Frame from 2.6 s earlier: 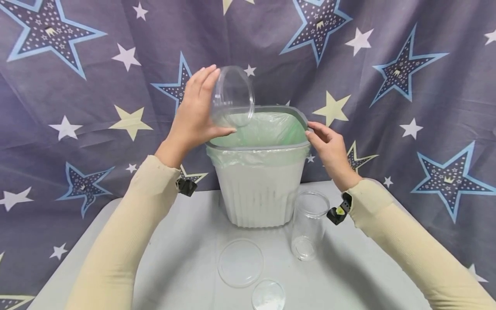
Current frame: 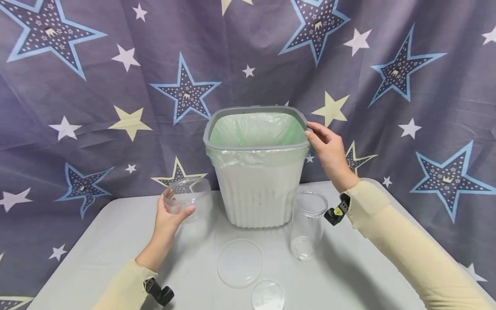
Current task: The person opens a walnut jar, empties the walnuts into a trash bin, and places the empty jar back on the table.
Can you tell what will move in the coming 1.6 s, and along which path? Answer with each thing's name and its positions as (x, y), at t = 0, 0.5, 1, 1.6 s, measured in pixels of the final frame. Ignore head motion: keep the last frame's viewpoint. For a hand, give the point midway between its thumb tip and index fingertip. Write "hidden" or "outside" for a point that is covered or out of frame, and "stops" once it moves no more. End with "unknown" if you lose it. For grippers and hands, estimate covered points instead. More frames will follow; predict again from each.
wide clear plastic jar: (188, 199) (191, 220) (191, 226) (191, 226)
left hand: (177, 198) (178, 213) (177, 221) (177, 226)

